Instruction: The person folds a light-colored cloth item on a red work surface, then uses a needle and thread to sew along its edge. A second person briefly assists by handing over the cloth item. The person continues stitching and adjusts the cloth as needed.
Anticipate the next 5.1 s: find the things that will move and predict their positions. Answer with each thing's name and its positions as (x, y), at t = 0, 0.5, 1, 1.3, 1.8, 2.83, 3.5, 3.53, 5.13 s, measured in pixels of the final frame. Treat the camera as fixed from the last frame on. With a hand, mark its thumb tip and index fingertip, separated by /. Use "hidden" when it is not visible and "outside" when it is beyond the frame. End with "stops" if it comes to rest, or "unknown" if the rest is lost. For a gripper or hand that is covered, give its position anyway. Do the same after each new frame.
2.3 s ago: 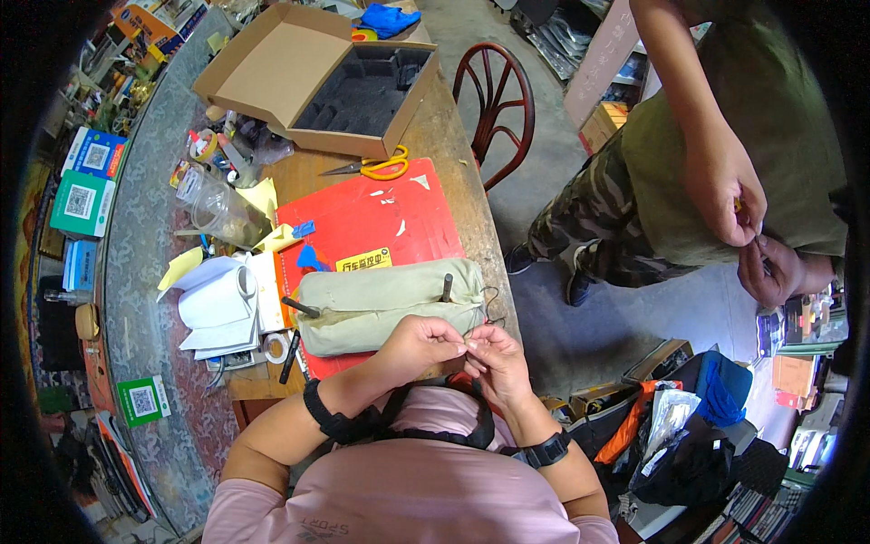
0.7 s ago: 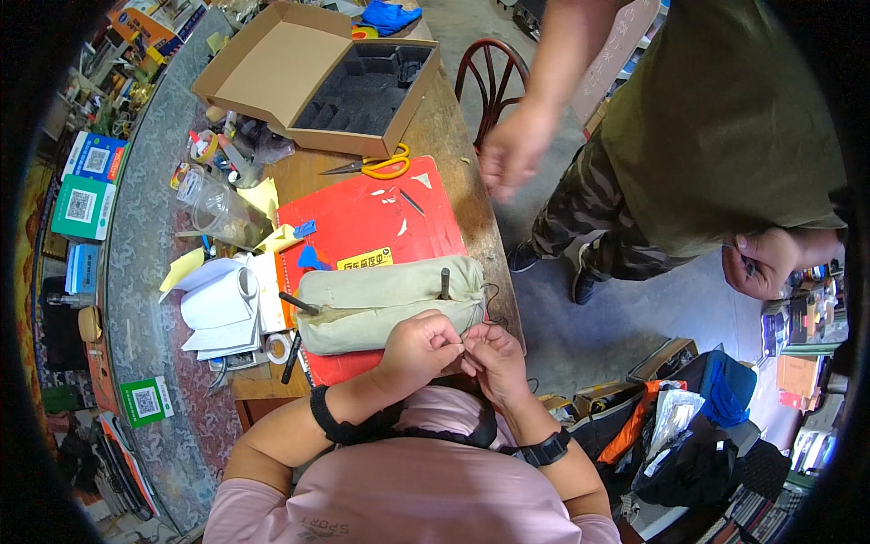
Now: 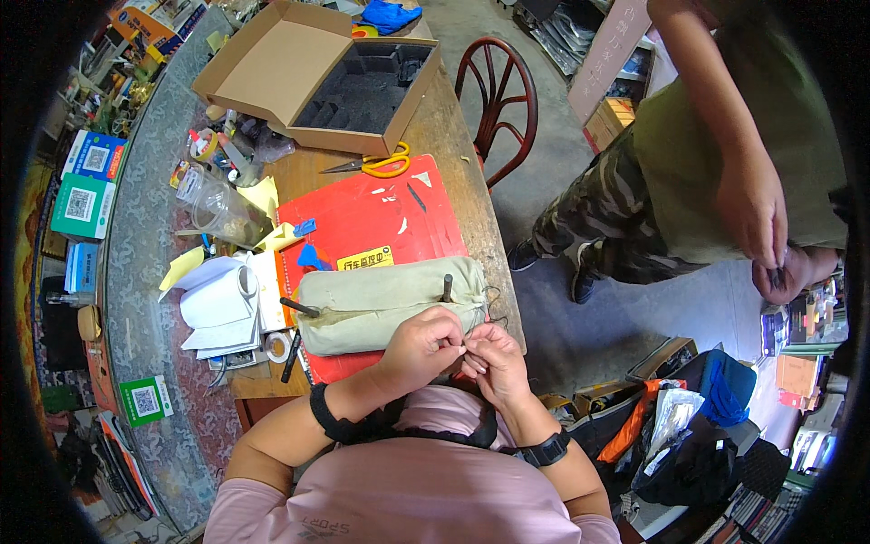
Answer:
needle with dark thread: (465, 345) (464, 344) (461, 344) (459, 349) (457, 339) (466, 344) (466, 346) (466, 346) (645, 334)
left hand: (459, 346)/(453, 345) (451, 354)/(443, 351) (433, 352)/(443, 340) (436, 352)/(442, 352) (442, 339)/(451, 346) (462, 349)/(449, 350) (464, 353)/(449, 347) (465, 353)/(449, 347) (468, 304)/(455, 281)
right hand: (471, 339)/(474, 337) (470, 335)/(473, 339) (472, 335)/(475, 332) (476, 336)/(478, 331) (466, 345)/(461, 334) (469, 338)/(469, 338) (466, 344)/(466, 342) (466, 344)/(466, 342) (809, 385)/(809, 368)

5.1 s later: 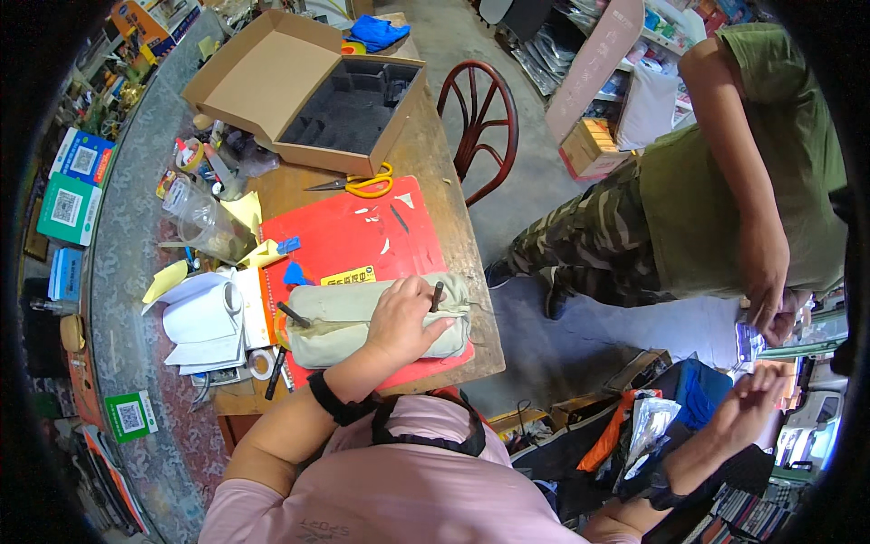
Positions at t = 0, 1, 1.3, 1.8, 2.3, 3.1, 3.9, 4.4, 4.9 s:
pale green fabric headrest with metal posts: (374, 321) (375, 320) (377, 319) (379, 217) (379, 217) (379, 217) (379, 217) (370, 227) (365, 247)
needle with dark thread: (618, 345) (637, 372) (640, 377) (751, 451) (642, 424) (611, 394) (666, 419) (689, 378) (670, 327)
left hand: (450, 323)/(437, 301) (440, 328)/(430, 300) (464, 310)/(468, 282) (605, 390)/(613, 371) (634, 427)/(639, 419) (541, 379)/(524, 374) (524, 216)/(521, 221) (452, 241)/(435, 183) (430, 279)/(423, 211)

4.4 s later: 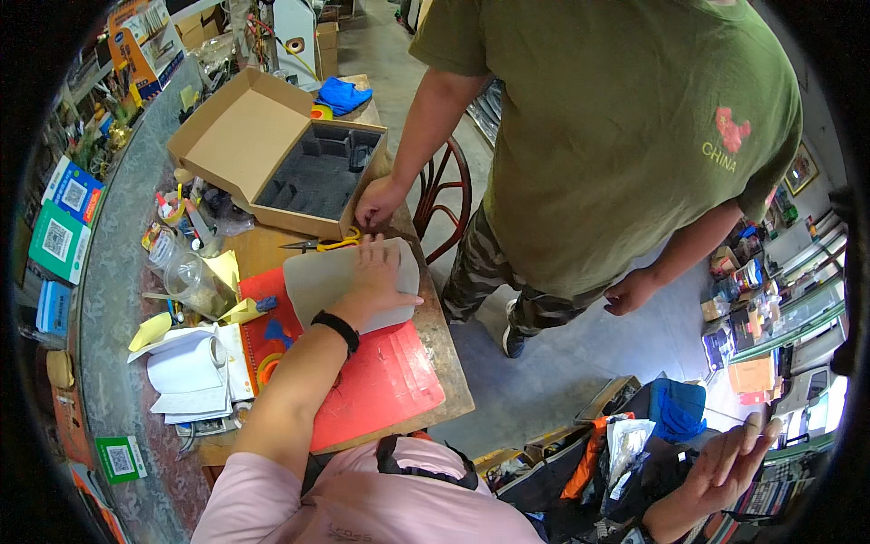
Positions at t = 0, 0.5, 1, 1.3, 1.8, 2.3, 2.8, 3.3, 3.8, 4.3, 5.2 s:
pale green fabric headrest with metal posts: (348, 287) (344, 305) (332, 317) (336, 324) (336, 323) (335, 327) (332, 327) (333, 327) (332, 326) (336, 324) (342, 322)
needle with dark thread: (639, 388) (626, 352) (532, 413) (499, 431) (423, 396) (410, 386) (411, 388) (406, 380) (405, 379) (448, 387) (477, 492)
left hand: (420, 297)/(403, 246) (402, 332)/(393, 272) (382, 364)/(388, 337) (379, 374)/(389, 350) (386, 370)/(392, 350) (406, 387)/(404, 394) (404, 377)/(403, 379) (405, 377)/(401, 374) (400, 374)/(398, 372) (402, 378)/(410, 385) (364, 377)/(367, 387)
right hand: (770, 440)/(764, 430) (765, 405)/(763, 384) (733, 423)/(727, 418) (678, 444)/(672, 442) (445, 404)/(444, 392) (411, 379)/(407, 382) (412, 382)/(407, 385) (408, 374)/(406, 377) (412, 377)/(411, 380) (486, 373)/(482, 374) outside

